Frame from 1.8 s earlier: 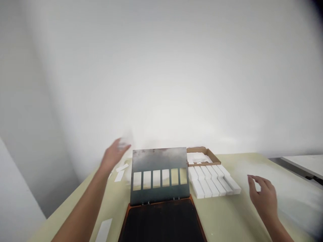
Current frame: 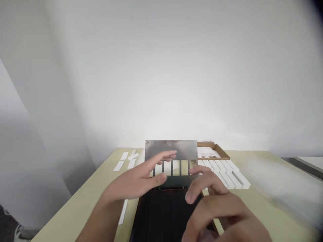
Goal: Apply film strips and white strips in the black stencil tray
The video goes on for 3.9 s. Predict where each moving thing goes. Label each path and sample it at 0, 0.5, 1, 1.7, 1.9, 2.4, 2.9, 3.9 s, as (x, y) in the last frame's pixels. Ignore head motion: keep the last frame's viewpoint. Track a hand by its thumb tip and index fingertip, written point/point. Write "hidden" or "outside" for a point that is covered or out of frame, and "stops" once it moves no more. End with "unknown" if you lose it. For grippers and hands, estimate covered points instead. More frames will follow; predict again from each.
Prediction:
clear backing sheet with film strips: (185, 208) (183, 209) (175, 205) (178, 215) (178, 217) (191, 208) (191, 222) (207, 225)
left hand: (167, 175)/(175, 154) (181, 183)/(182, 169) (173, 179)/(182, 183) (175, 184)/(177, 189) (175, 184)/(183, 184) (173, 184)/(186, 187) (167, 189)/(184, 198) (166, 189)/(181, 198)
right hand: (193, 233)/outside (192, 177)/(185, 184) (186, 181)/(189, 190) (183, 187)/(187, 193) (183, 185)/(187, 194) (185, 183)/(189, 193) (187, 179)/(188, 192) (214, 193)/(218, 207)

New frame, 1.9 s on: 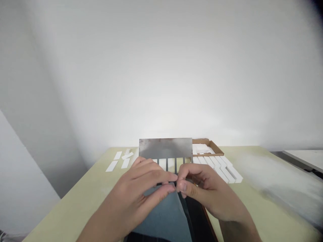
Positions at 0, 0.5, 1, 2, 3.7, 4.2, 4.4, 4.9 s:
clear backing sheet with film strips: (172, 218) (185, 208) (184, 222) (201, 224) (238, 205) (248, 226) (241, 233) (241, 233)
translucent film strip: hidden hidden hidden (164, 210) (162, 222) (142, 197) (147, 206) outside
translucent film strip: hidden hidden hidden (180, 210) (170, 220) (152, 194) (156, 211) outside
left hand: (168, 184)/(177, 184) (166, 184)/(180, 187) (160, 190)/(177, 198) (159, 190)/(173, 199) (134, 199)/(127, 196) (144, 175)/(142, 183) (149, 225)/(159, 230) outside/(151, 224)
right hand: (177, 185)/(181, 194) (179, 183)/(183, 193) (181, 179)/(181, 192) (209, 192)/(212, 206) (270, 161)/(275, 174) (273, 225)/outside (274, 225)/(287, 238) outside/(171, 234)

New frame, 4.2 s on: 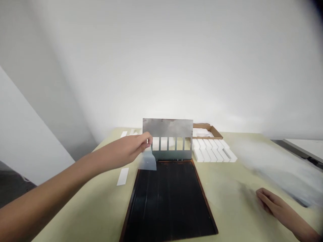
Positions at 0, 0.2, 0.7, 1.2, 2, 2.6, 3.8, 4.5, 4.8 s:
clear backing sheet with film strips: (232, 192) (225, 196) (225, 196) (225, 196) (225, 196) (225, 196) (225, 196) (230, 203) (227, 204)
translucent film strip: (144, 160) (151, 164) (143, 187) (138, 183) (134, 179) (137, 170) (140, 166) (145, 172) (145, 172)
translucent film strip: (152, 160) (157, 172) (154, 198) (150, 192) (148, 186) (148, 179) (150, 175) (154, 172) (154, 172)
left hand: (146, 145)/(143, 151) (150, 182)/(158, 186) (145, 206)/(151, 184) (147, 214)/(152, 185) (142, 200)/(148, 181) (140, 191)/(146, 179) (141, 191)/(146, 175) (136, 187)/(143, 174) (133, 182)/(137, 171)
right hand: (254, 192)/(263, 206) (255, 193)/(263, 202) (166, 212)/(168, 192) (153, 218)/(156, 190) (150, 207)/(155, 183) (156, 206)/(157, 189) (155, 207)/(157, 187) (226, 185)/(230, 177) (225, 184)/(229, 183)

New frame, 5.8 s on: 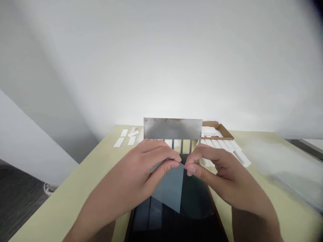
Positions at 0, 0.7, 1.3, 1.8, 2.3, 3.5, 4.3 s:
clear backing sheet with film strips: (183, 192) (184, 187) (184, 194) (187, 198) (191, 208) outside outside
left hand: (170, 164)/(176, 168) (173, 159)/(174, 163) (168, 162)/(173, 159) (174, 168)/(190, 172) (175, 169)/(189, 179) (201, 235)/outside unknown
right hand: (189, 168)/(189, 173) (182, 164)/(183, 169) (185, 162)/(185, 168) (186, 167)/(189, 174) (186, 176)/(189, 180) (210, 222)/(207, 226) (215, 217)/(212, 219)

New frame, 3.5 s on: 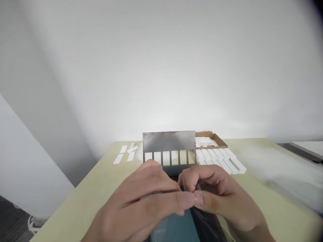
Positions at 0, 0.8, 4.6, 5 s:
clear backing sheet with film strips: (194, 223) (200, 225) (240, 198) (239, 196)
translucent film strip: (164, 227) hidden (172, 213) (171, 212)
right hand: (192, 201)/(192, 208) (195, 197)/(196, 202) (251, 161)/(252, 163) (252, 163)/(253, 165)

